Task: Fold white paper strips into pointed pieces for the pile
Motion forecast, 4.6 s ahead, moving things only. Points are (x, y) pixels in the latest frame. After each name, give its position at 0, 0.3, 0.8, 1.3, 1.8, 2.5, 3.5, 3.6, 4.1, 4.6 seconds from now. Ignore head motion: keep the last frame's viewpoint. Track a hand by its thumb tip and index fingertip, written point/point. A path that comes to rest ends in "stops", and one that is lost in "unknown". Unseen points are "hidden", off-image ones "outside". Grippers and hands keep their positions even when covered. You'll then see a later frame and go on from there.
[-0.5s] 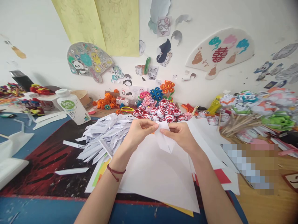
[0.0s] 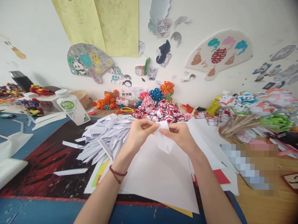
right hand: (162, 130)/(157, 128) (161, 131)/(156, 127) (160, 134)/(155, 126) (159, 131)/(155, 127) (160, 128)/(157, 128) (160, 129)/(158, 128) (160, 130)/(156, 127) (161, 129)/(156, 125) (161, 130)/(156, 128) (161, 127)/(163, 135)

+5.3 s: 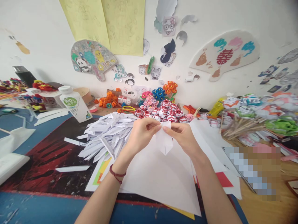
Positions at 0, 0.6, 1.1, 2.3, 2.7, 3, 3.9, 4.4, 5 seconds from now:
white folded paper piece: (165, 137) (165, 139) (165, 139) (165, 140) (168, 137) (169, 136) (164, 131) (169, 119) (169, 119)
left hand: (161, 125)/(161, 127) (164, 125)/(163, 127) (164, 124)/(163, 127) (161, 126)/(161, 129) (161, 127)/(161, 129) (162, 128)/(162, 130) (160, 123)/(159, 125) (162, 123)/(158, 125) (160, 128)/(165, 118)
right hand: (165, 128)/(165, 134) (164, 131)/(162, 132) (164, 130)/(161, 128) (164, 130)/(163, 131) (167, 128)/(165, 128) (168, 128)/(167, 127) (168, 123)/(166, 121) (166, 125)/(165, 128) (169, 123)/(171, 131)

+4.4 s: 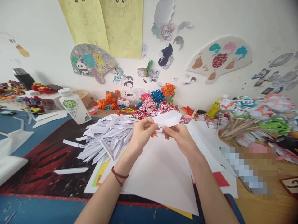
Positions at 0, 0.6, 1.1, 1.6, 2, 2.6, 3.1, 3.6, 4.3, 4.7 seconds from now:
left hand: (160, 124)/(156, 126) (158, 129)/(163, 119) (160, 129)/(163, 131) (163, 126)/(158, 130) (164, 127)/(154, 132) (165, 126)/(161, 130) (165, 126)/(160, 130) (165, 126)/(160, 131) (165, 128)/(160, 133) (164, 125)/(162, 129)
right hand: (164, 126)/(163, 129) (167, 125)/(169, 132) (166, 126)/(168, 132) (167, 127)/(166, 131) (167, 127)/(166, 132) (168, 126)/(167, 131) (168, 125)/(166, 130) stops

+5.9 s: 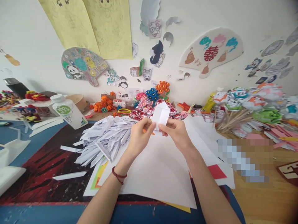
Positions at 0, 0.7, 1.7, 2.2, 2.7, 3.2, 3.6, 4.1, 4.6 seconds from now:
white folded paper piece: (161, 117) (160, 124) (157, 142) (156, 142) (156, 142) (157, 141) (157, 142) (156, 144) (156, 145)
left hand: (156, 124)/(153, 129) (155, 128)/(151, 133) (150, 143)/(152, 141) (149, 140)/(152, 138) (149, 139)/(152, 138) (150, 139)/(153, 139) (149, 141)/(154, 140) (151, 143)/(153, 142) (151, 146)/(151, 146)
right hand: (159, 125)/(159, 126) (165, 120)/(166, 123) (161, 143)/(160, 140) (162, 142)/(160, 139) (161, 140)/(159, 139) (162, 140)/(159, 140) (163, 139)/(159, 140) (163, 141)/(161, 143) (164, 144)/(161, 147)

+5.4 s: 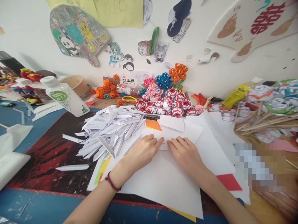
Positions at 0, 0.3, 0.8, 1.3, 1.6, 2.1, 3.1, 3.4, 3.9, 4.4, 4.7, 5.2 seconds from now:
white folded paper piece: (164, 146) (164, 146) (164, 146) (165, 145) (165, 151) (166, 153) (169, 140) (167, 143) (168, 137) (165, 144) stops
left hand: (155, 147)/(163, 141) (160, 148)/(161, 145) (160, 145)/(159, 143) (163, 146)/(161, 143) (166, 146)/(165, 149) (164, 147)/(165, 151) (164, 139)/(161, 137) (163, 136)/(161, 138) (161, 142)/(159, 145) (160, 142)/(159, 143) (157, 143)/(160, 142) (155, 143)/(162, 144)
right hand: (175, 146)/(168, 144) (172, 147)/(164, 142) (175, 146)/(164, 142) (167, 144)/(167, 144) (167, 146)/(168, 149) (169, 149)/(168, 152) (176, 137)/(171, 137) (169, 145)/(169, 147) (174, 140)/(173, 140) (172, 146)/(173, 146) (173, 146)/(170, 143) (173, 145)/(168, 145)

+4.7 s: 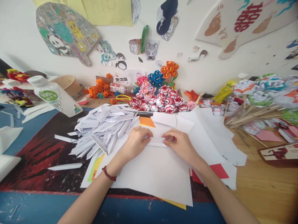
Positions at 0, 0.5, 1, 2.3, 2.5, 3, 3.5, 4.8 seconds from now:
left hand: (149, 139)/(152, 138) (147, 139)/(155, 139) (150, 139)/(154, 139) (150, 145)/(154, 143) (150, 144)/(155, 142) (151, 145)/(154, 143) (152, 142)/(151, 142) (154, 142)/(149, 144)
right hand: (165, 141)/(162, 138) (164, 140)/(160, 140) (164, 142)/(162, 143) (166, 143)/(162, 144) (164, 143)/(160, 143) (163, 144)/(161, 146) (164, 145)/(161, 145) (167, 140)/(166, 144)

